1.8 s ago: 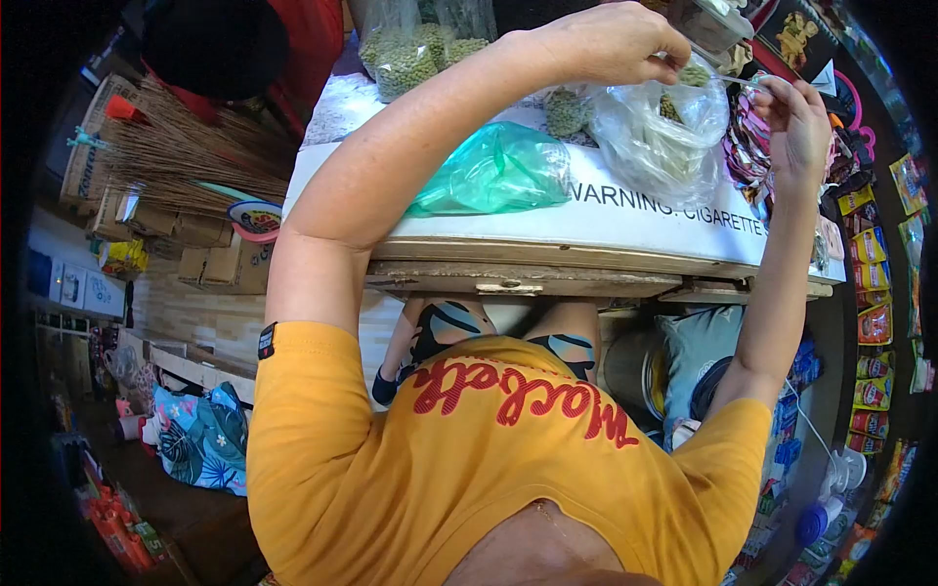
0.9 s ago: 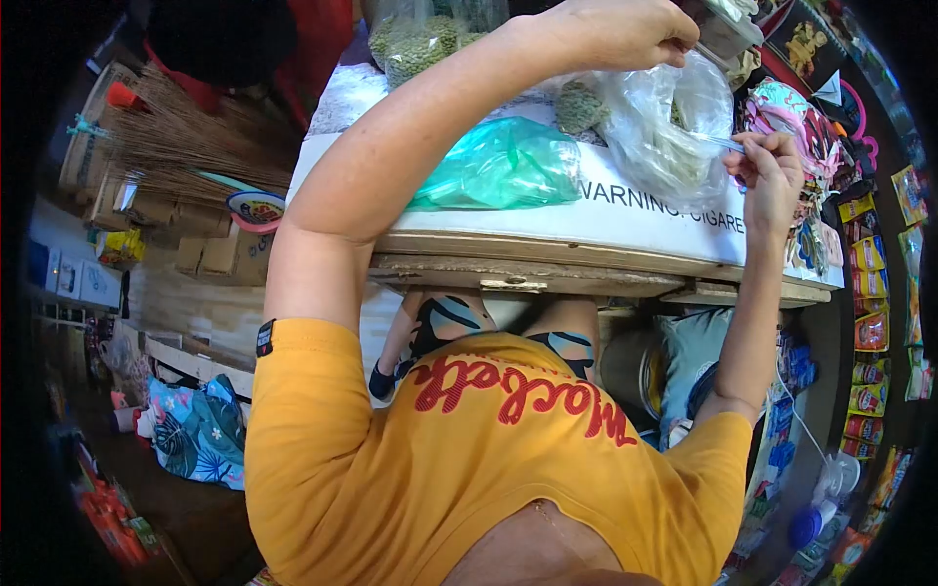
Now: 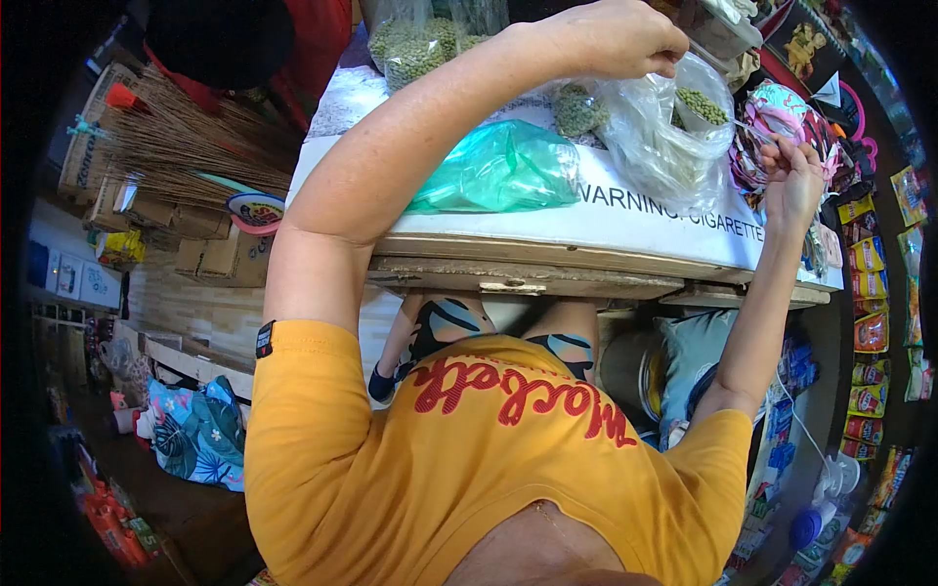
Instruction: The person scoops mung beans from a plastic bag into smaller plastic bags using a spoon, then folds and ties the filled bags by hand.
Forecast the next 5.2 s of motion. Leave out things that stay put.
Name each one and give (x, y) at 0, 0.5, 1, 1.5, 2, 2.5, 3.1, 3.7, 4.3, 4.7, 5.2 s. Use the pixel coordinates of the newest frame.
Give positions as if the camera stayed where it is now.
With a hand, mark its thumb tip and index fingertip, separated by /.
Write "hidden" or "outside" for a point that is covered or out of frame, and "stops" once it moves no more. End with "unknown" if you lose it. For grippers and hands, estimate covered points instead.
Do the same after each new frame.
metal spoon: (737, 125) (747, 91) (746, 68) (719, 143) (708, 145) (730, 133) (745, 90) (749, 77) (714, 155) (720, 138) (743, 128)
right hand: (785, 139)/(790, 144) (802, 106)/(808, 108) (811, 98)/(813, 99) (763, 145)/(773, 154) (744, 151)/(753, 154) (774, 146)/(780, 152) (801, 112)/(806, 111) (818, 107)/(819, 108) (742, 150)/(754, 155) (765, 143)/(775, 150) (791, 143)/(800, 148)

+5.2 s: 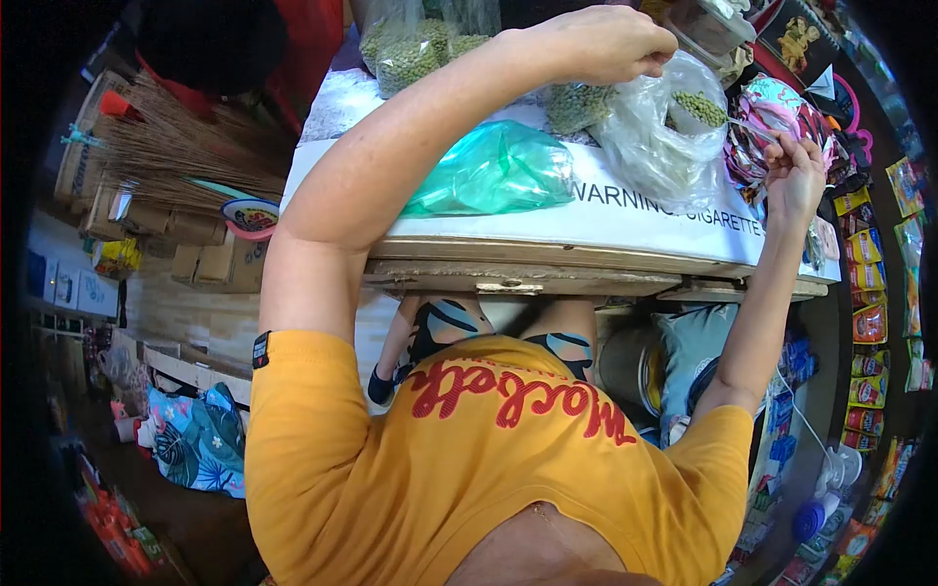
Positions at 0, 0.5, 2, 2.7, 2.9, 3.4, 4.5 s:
metal spoon: (737, 123) (753, 106) hidden (716, 123) (736, 135) (730, 117) (729, 126)
small clear plastic bag: (579, 105) (578, 108) hidden (567, 53) stops
large translucent bag of mung beans: (661, 132) (661, 132) (661, 132) (676, 145) (680, 142) (685, 127) (678, 116)
left hand: (662, 69)/(655, 56) (656, 88)/(654, 77) unknown
right hand: (786, 137)/(795, 141) (806, 120)/(813, 125) unknown

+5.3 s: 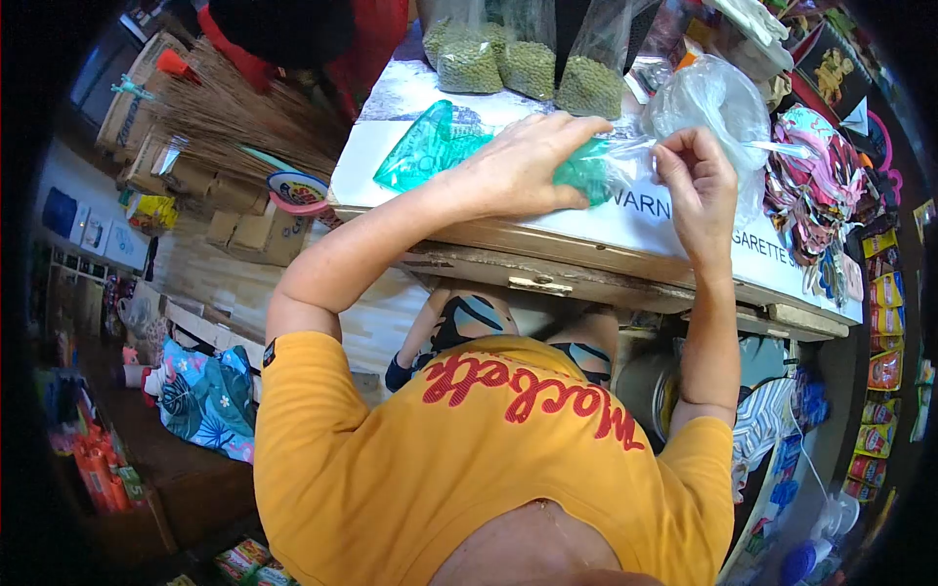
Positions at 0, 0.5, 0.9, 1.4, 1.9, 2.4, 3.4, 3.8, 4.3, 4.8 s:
small clear plastic bag: (627, 152) (633, 169) (636, 163) (637, 129) (610, 77) (602, 68) (566, 86) (632, 153) (638, 135) (633, 139)
left hand: (584, 199)/(605, 128) (628, 155)/(623, 142) (640, 136)/(634, 129) (654, 124)/(661, 92) outside outside (459, 39)/(474, 9) (651, 117)/(633, 84) (610, 115)/(608, 109) (658, 123)/(658, 110)
right hand: (652, 152)/(657, 148) (641, 163)/(651, 132) (657, 159)/(665, 142) (624, 143)/(630, 137) (581, 157)/(576, 148) (723, 114)/(720, 64) (674, 105)/(664, 125) (655, 77)/(638, 108) (662, 110)/(682, 126) (742, 126)/(756, 131)

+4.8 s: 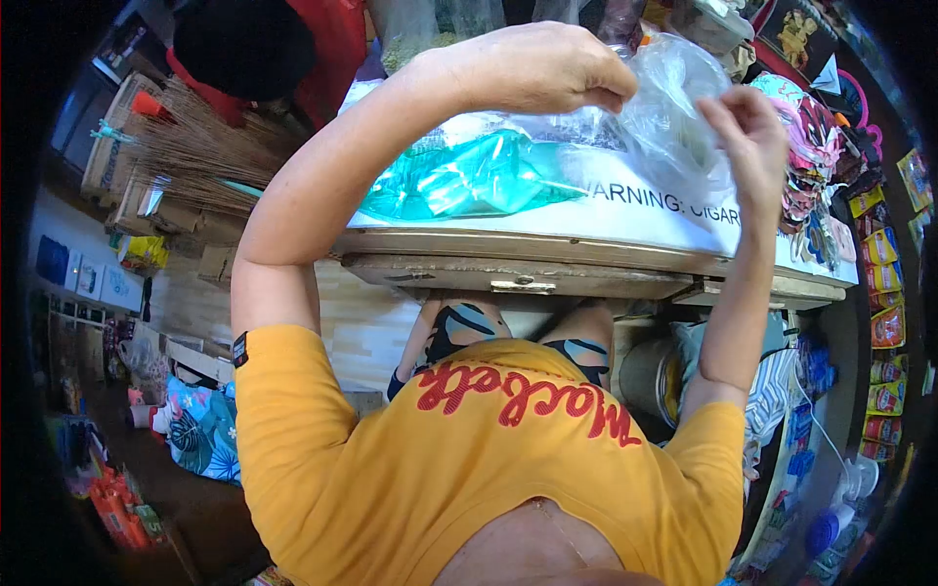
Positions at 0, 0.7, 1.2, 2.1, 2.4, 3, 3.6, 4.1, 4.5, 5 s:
metal spoon: (732, 119) (741, 121) (720, 129) (737, 112) (746, 108) (750, 84) (686, 57) (713, 115) (704, 130) (729, 126)
small clear plastic bag: (589, 129) (564, 124) (590, 85) (594, 97) stops
left hand: (612, 109)/(612, 96) (621, 100)/(649, 88) (643, 72)/(659, 61) (645, 72)/(644, 64) (647, 77)/(638, 62) (653, 83)/(645, 70) (646, 76)/(641, 67) (647, 70)/(644, 59) (639, 67)/(637, 56) (644, 70)/(645, 57)
right hand: (703, 100)/(718, 104) (772, 111)/(780, 101) (750, 126)/(755, 121) (788, 124)/(795, 122) (800, 117)/(803, 114) (805, 94)/(808, 89) (722, 47)/(723, 36) (758, 109)/(759, 107) (742, 129)/(749, 129) (776, 133)/(784, 134)

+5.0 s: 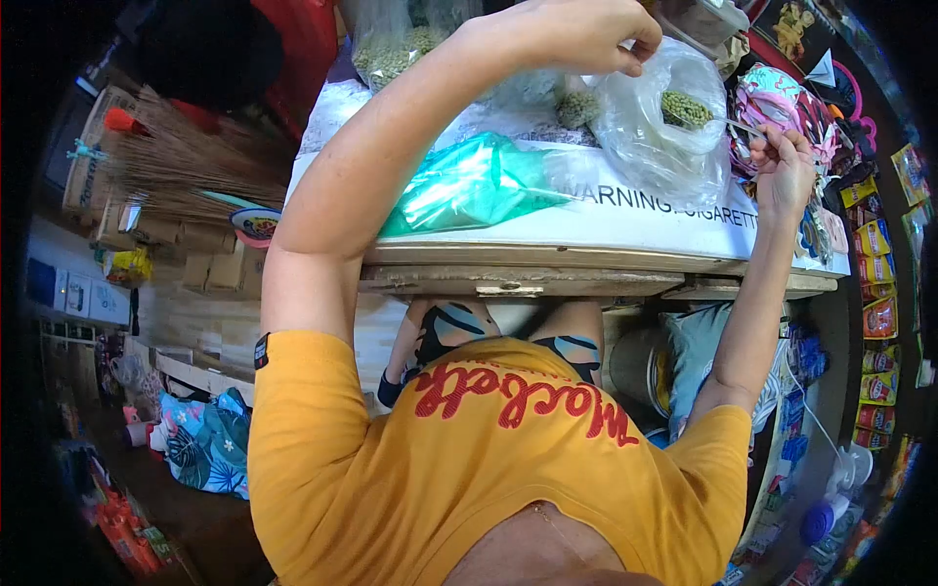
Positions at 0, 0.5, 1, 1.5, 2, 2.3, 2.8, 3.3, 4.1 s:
metal spoon: (724, 122) (746, 107) (716, 55) (741, 62) (696, 126) (707, 126) (732, 119) (749, 73) (721, 53)
left hand: (639, 67)/(640, 52) (634, 60)/(631, 44) (641, 65)/(638, 50) (637, 60)/(636, 48) (654, 59)/(649, 47) (654, 59)/(649, 47) (653, 57)/(650, 46) (661, 64)/(660, 53) (651, 58)/(651, 52)
right hand: (773, 129)/(781, 131) (802, 116)/(808, 119) (771, 53)/(774, 51) (812, 84)/(812, 79) (724, 117)/(732, 116) (750, 128)/(759, 131) (784, 129)/(793, 134) (809, 88)/(814, 87) (786, 59)/(783, 50)

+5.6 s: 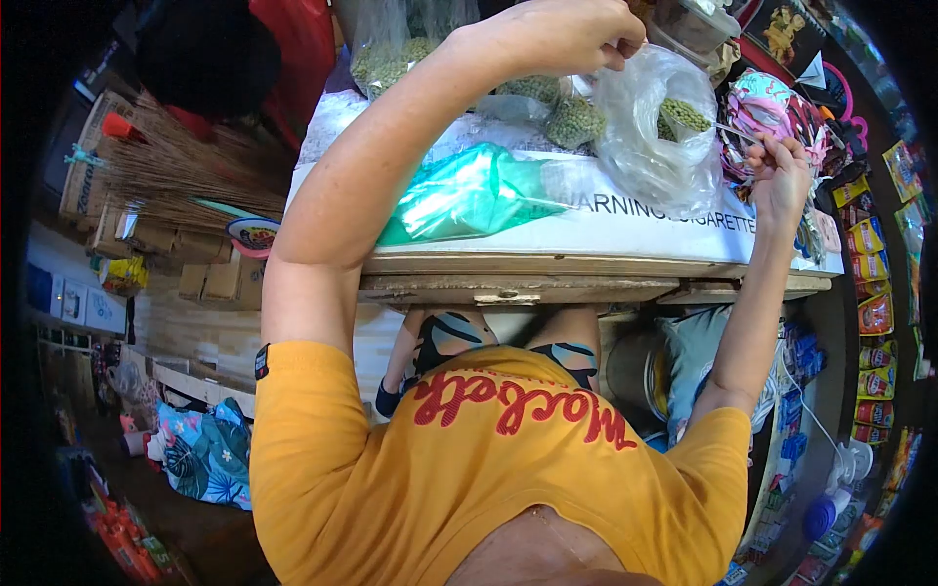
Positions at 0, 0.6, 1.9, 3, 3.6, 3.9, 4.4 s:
metal spoon: (721, 127) (734, 66) (696, 150) (702, 133) (710, 138) (722, 132) (742, 87)
left hand: (620, 59)/(630, 47) (639, 65)/(635, 49) (645, 67)/(640, 55) (636, 64)/(632, 49) (631, 61)/(637, 46) (632, 58)/(646, 38) (640, 59)/(645, 41)
right hand: (770, 136)/(779, 142) (790, 78)/(795, 76) (720, 140)/(729, 139) (749, 133)/(758, 140) (753, 143)/(763, 147) (773, 143)/(784, 150) (799, 98)/(806, 102)

